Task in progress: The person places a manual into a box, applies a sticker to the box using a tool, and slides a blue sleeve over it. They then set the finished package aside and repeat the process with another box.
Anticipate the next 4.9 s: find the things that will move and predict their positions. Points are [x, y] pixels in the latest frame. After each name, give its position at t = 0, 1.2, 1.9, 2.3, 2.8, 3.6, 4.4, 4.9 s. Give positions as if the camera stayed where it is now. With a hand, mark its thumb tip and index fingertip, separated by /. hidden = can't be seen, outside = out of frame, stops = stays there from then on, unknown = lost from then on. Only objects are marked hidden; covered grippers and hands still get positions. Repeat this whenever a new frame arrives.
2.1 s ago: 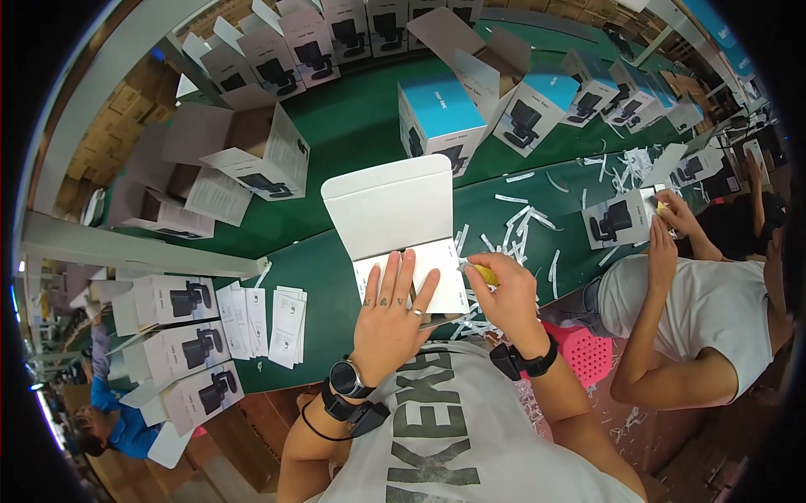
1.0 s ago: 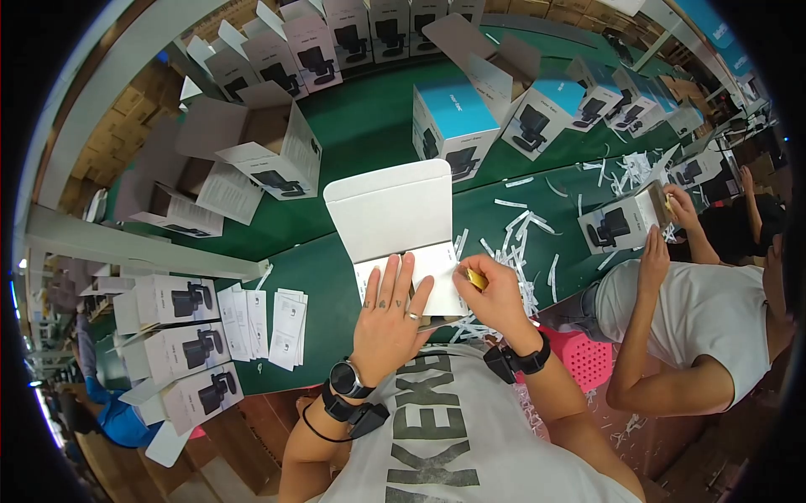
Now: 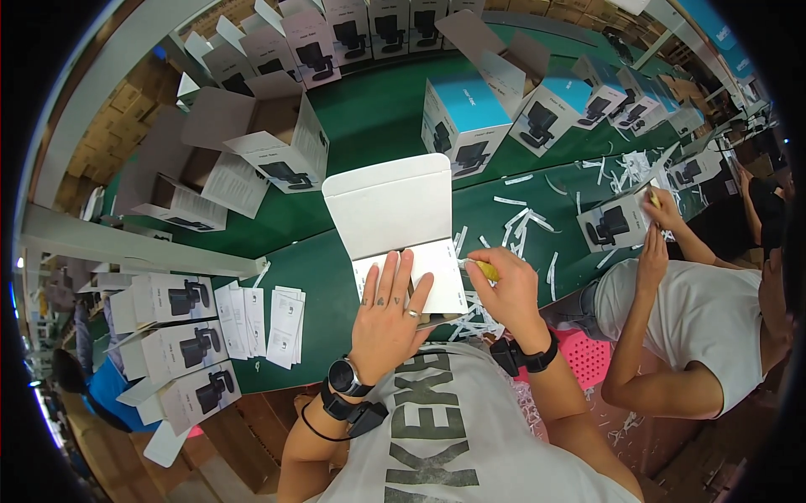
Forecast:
small yellow knife: [486, 269] [469, 272] [486, 256] [483, 263] [481, 267] [513, 274] [392, 267] [529, 240]
right hand: [471, 266]/[476, 260] [448, 274]/[457, 258] [473, 254]/[473, 245] [469, 261]/[473, 252] [468, 265]/[473, 257] [503, 285]/[504, 270] [386, 280]/[383, 267] [515, 227]/[514, 208]

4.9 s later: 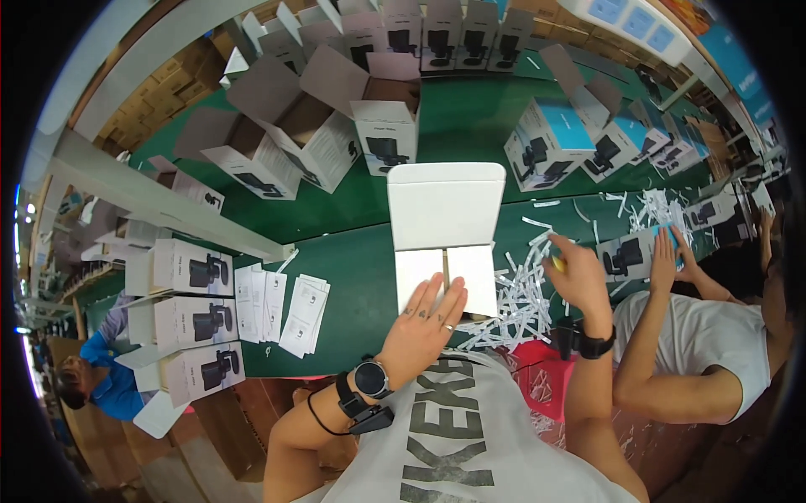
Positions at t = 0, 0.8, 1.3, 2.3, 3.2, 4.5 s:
white product box with blue lid: [445, 258] [437, 292] [427, 312] [407, 304] [419, 298] [422, 294]
small yellow knife: [558, 263] [515, 317] [522, 310] [539, 294] [463, 346] hidden
left hand: [441, 324]/[464, 292] [416, 332]/[419, 319] [412, 325]/[416, 317] [387, 329]/[375, 295] [413, 341]/[423, 301] [401, 335]/[415, 282]
right hand: [546, 248]/[547, 230] [483, 324]/[485, 299] [397, 304]/[392, 298] [526, 334]/[526, 304] [448, 337]/[447, 323] [451, 323]/[448, 315]

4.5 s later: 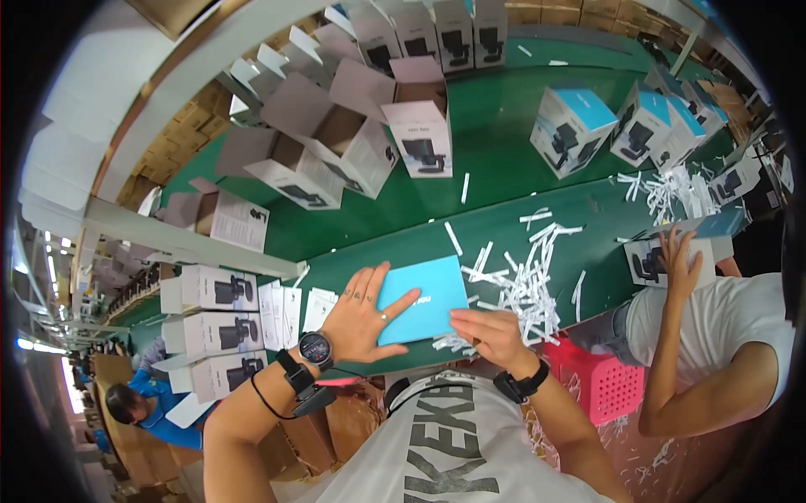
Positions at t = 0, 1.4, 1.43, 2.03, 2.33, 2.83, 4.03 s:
white product box with blue lid: [422, 301] [502, 130] stops
white product box with blue lid: [353, 148] [369, 220] [366, 237] [385, 282] [377, 282] [377, 282] hidden
small yellow knife: hidden [472, 267] [460, 262] [463, 304] [463, 325] [476, 340] [446, 293]
white folded manual: [320, 308] hidden hidden [308, 308] [276, 313] [272, 307] hidden
left hand: [407, 343]/[416, 288] [310, 258]/[327, 240] [306, 274]/[322, 255] [323, 324]/[315, 321] [298, 322]/[299, 326] [313, 310]/[276, 292] unknown
right hand: [459, 329]/[454, 321] [440, 284]/[450, 253] [431, 280]/[442, 244] [429, 304]/[435, 281] [444, 326]/[447, 307] [459, 345]/[459, 335] [432, 291]/[439, 281]

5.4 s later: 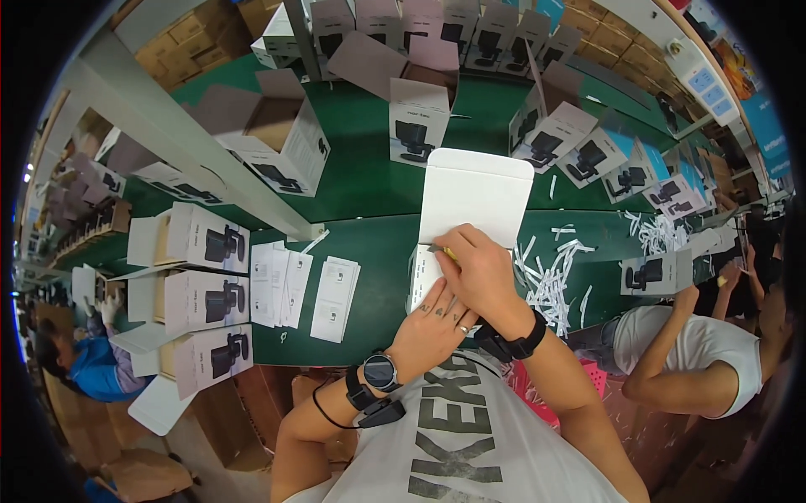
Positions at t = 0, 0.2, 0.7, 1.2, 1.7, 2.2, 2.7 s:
white product box with blue lid: [466, 251] [461, 252] [456, 251] [452, 258] [443, 280] [440, 296] [431, 284]
small yellow knife: [448, 253] [442, 256] [426, 268] [529, 243] [506, 324] [467, 315] [423, 304]
left hand: [461, 328]/[476, 301] [456, 329]/[473, 303] [450, 331]/[465, 304] [457, 335]/[470, 293] [427, 323]/[434, 302] stops
right hand: [443, 255]/[441, 248] [435, 261]/[433, 252] [423, 276]/[428, 259] [515, 231]/[515, 214] [481, 326]/[489, 296] [414, 299]/[409, 291] [416, 318]/[413, 308]

